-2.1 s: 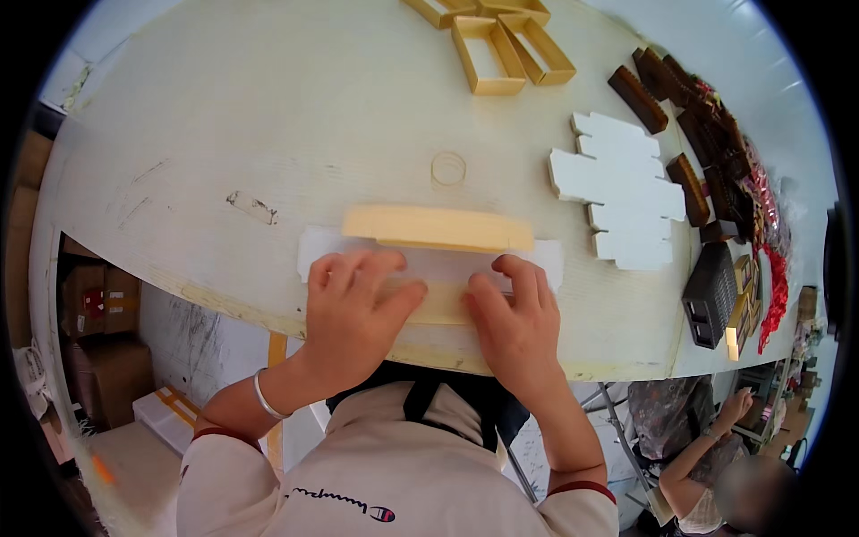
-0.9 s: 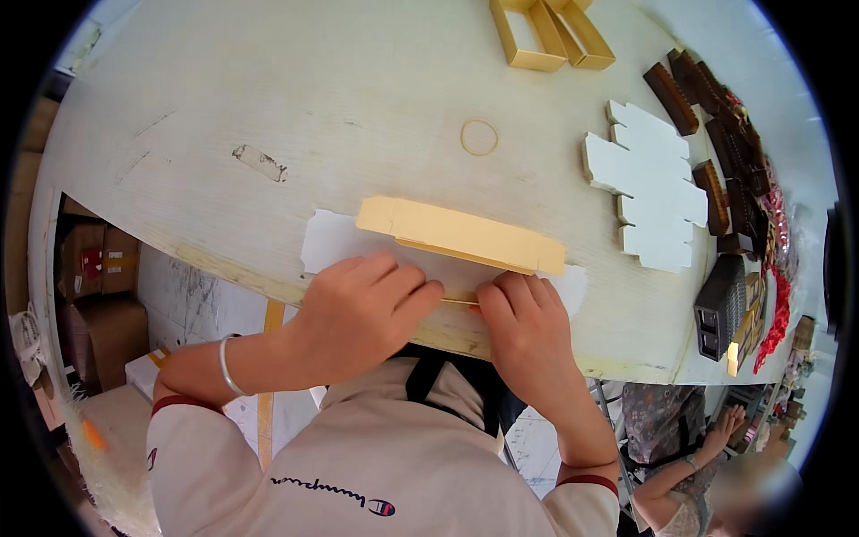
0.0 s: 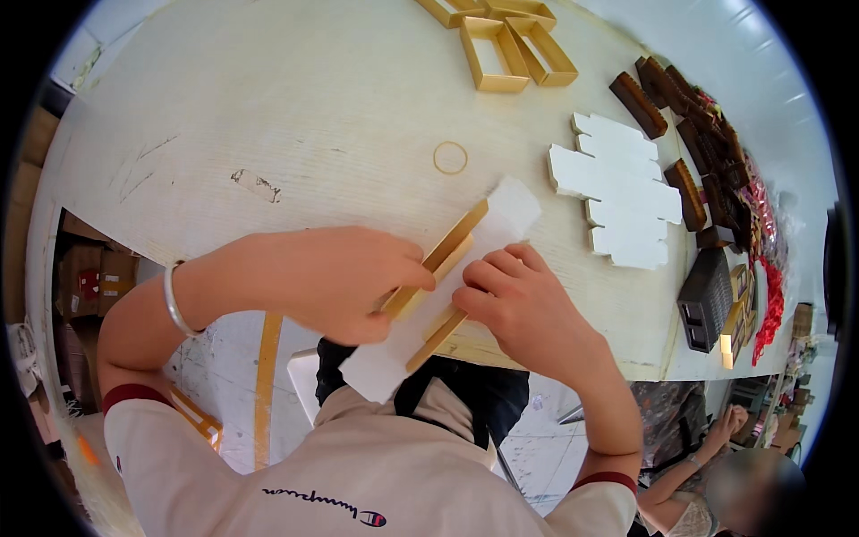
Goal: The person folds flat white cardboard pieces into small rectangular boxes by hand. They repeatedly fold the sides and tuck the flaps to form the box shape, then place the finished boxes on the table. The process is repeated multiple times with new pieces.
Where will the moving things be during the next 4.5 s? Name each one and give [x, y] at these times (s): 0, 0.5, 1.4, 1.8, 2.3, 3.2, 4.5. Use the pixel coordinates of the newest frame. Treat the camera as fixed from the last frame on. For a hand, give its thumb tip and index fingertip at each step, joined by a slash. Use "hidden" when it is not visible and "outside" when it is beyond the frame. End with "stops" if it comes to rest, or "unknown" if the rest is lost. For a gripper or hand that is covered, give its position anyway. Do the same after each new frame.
gold and white cardboard box: [443, 290] [443, 284] [441, 249] [434, 244] [439, 242] [453, 232] [448, 254]
left hand: [377, 314]/[410, 300] [378, 322]/[400, 320] [434, 324]/[444, 307] [442, 317]/[445, 310] [443, 317]/[448, 306] [439, 309]/[445, 295] [414, 297]/[415, 233]
right hand: [482, 314]/[470, 302] [477, 357]/[463, 339] [466, 318]/[475, 308] [467, 334]/[468, 292] [479, 335]/[468, 315] [469, 308]/[477, 259] [460, 344]/[442, 321]

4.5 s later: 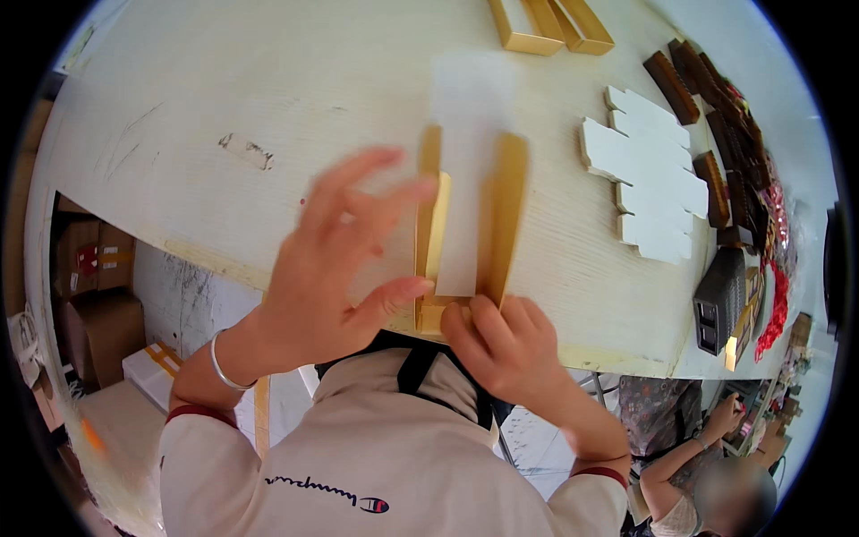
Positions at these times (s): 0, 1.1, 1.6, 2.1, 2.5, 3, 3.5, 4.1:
gold and white cardboard box: [464, 231] [463, 240] [496, 189] [420, 207] [440, 219] [442, 212] [439, 214] [434, 208]
left hand: [427, 284]/[431, 212] [426, 335]/[428, 315] [419, 272]/[454, 224] [372, 240]/[396, 221] [380, 292]/[395, 280] [414, 289]/[421, 284] [415, 294]/[431, 291] [387, 311]/[427, 290]
right hand: [471, 330]/[454, 307] [455, 321]/[444, 310] [507, 298]/[503, 281] [454, 316]/[451, 275] [480, 305]/[461, 283] [449, 294]/[461, 286] [468, 346]/[461, 320] [472, 319]/[455, 278]

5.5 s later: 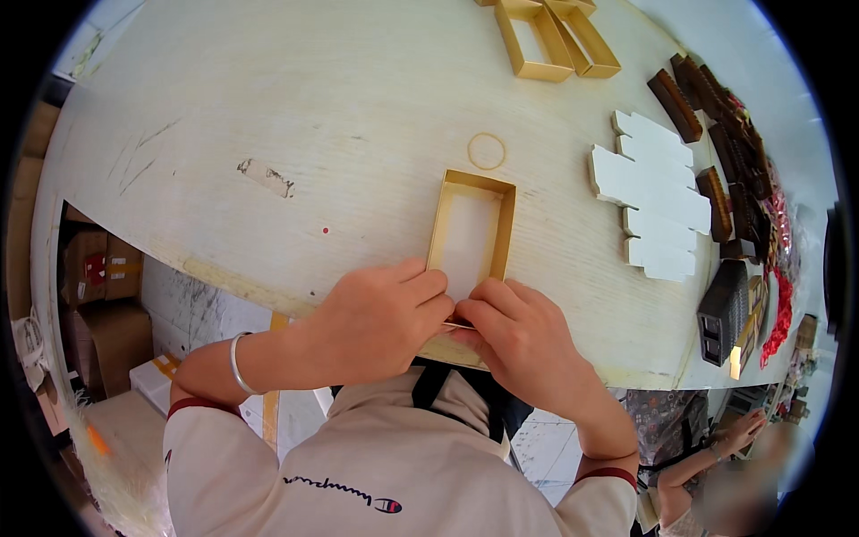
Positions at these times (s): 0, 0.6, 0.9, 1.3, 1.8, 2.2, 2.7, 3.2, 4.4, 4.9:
gold and white cardboard box: [470, 244] [458, 234] [604, 20] [616, 17] stops
gold and white cardboard box: [654, 192] [654, 192] [654, 192] [654, 192] [660, 201] [659, 200] [682, 232] [485, 277] [476, 301] [480, 298]
left hand: [431, 327]/[428, 318] [426, 320]/[441, 299] [485, 285]/[534, 236] [429, 306]/[451, 291] [509, 325]/[531, 318] [535, 320]/[555, 313] [547, 298]/[580, 284] [412, 373]/[427, 344] [435, 362]/[446, 339] [440, 345]/[453, 337]
right hand: [457, 334]/[467, 319] [490, 325]/[474, 308] [632, 74]/[625, 38] [612, 232]/[645, 171] [618, 276]/[638, 212] [633, 263]/[636, 221] [621, 326]/[635, 301] [492, 385]/[506, 355] [491, 372]/[491, 345] [502, 363]/[503, 350]

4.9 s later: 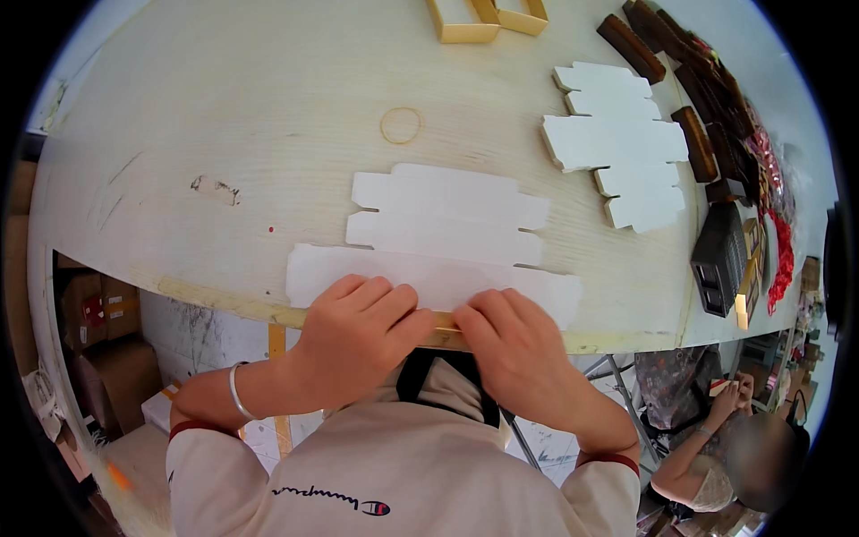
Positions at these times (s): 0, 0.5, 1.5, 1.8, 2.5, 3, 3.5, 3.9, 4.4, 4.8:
gold and white cardboard box: [436, 275] [453, 288] [410, 264] [410, 263] [430, 269] [414, 280] [415, 294] [427, 269] [442, 242] [434, 231]
left hand: [406, 330]/[416, 320] [395, 308]/[410, 302] [404, 329]/[393, 305] [404, 326]/[399, 300] [395, 301]/[400, 272] [390, 244]/[401, 225] [369, 303]/[407, 286] [370, 288]/[393, 274] [373, 304]/[385, 292] [419, 314]/[413, 302]
right hand: [476, 341]/[473, 327] [520, 344]/[502, 304] [459, 315]/[462, 292] [454, 331]/[456, 297] [470, 321]/[456, 297] [464, 323]/[456, 304] [466, 297]/[461, 282] [453, 321]/[446, 313] [465, 328]/[474, 307] [443, 306]/[439, 293]

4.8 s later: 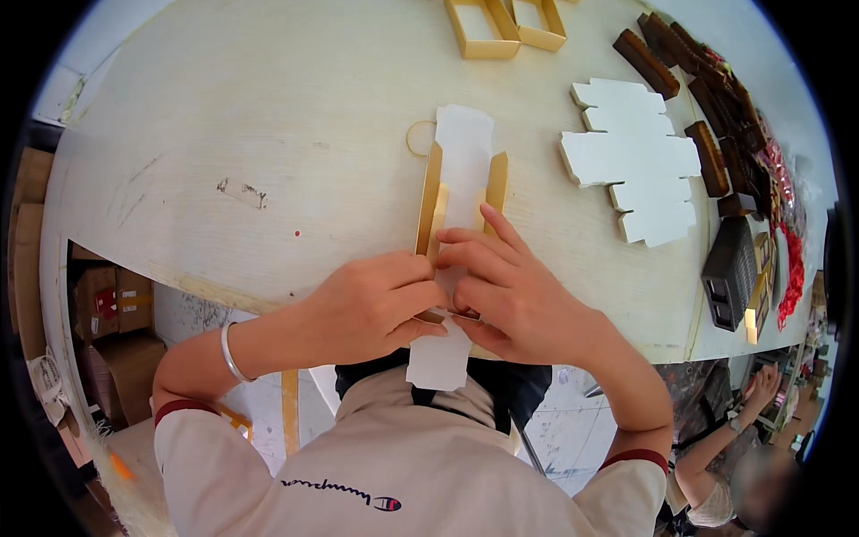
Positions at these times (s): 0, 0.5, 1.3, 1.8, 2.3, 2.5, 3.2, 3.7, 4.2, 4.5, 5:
gold and white cardboard box: [456, 242] [456, 237] [451, 237] [461, 237] [464, 232] [465, 231] [460, 235] [462, 273] [463, 261] [465, 261] [463, 245]
left hand: [438, 320]/[433, 309] [445, 314]/[443, 311] [438, 325]/[433, 312] [449, 323]/[454, 288] [450, 326]/[451, 301] [441, 323]/[449, 303] [431, 322]/[446, 314] [430, 344]/[413, 302] [411, 285]/[433, 280] [415, 339]/[426, 321] [444, 325]/[444, 314]
right hand: [462, 314]/[459, 301] [475, 362]/[470, 357] [481, 325]/[494, 278] [474, 332]/[483, 318] [470, 331]/[470, 291] [476, 328]/[476, 298] [474, 329]/[481, 320] [492, 303]/[496, 291] [556, 315]/[537, 277] [509, 342]/[487, 317] [479, 327]/[482, 317]

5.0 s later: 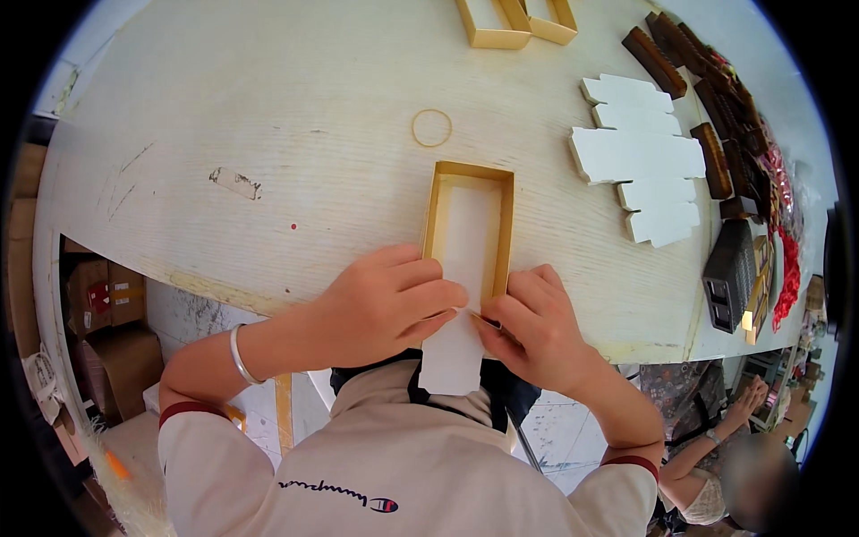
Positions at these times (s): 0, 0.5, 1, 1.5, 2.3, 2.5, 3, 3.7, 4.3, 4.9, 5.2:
gold and white cardboard box: [466, 239] [468, 240] [467, 245] [470, 227] [466, 229] [461, 235] [474, 240] [472, 202] outside stops
flat white cardboard blank: [639, 156] [639, 156] [639, 156] [639, 156] [639, 156] [639, 156] [639, 156] [639, 156] [639, 156] [645, 157] [678, 144]
left hand: [445, 322]/[445, 311] [452, 318]/[455, 315] [441, 355]/[466, 312] [452, 313]/[456, 282] [434, 315]/[449, 299] [432, 345]/[457, 313] [434, 266]/[438, 223] [465, 226]/[447, 185] [467, 260]/[487, 227] [555, 265]/[573, 240] [613, 162]/[630, 147]
right hand: [480, 324]/[485, 315] [486, 371]/[478, 364] [486, 335]/[483, 319] [485, 310]/[481, 288] [480, 324]/[477, 310] [485, 326]/[479, 309] [490, 326]/[500, 280] [508, 281]/[526, 257] [612, 215]/[633, 132] [628, 243]/[628, 202] [663, 201]/[679, 188]

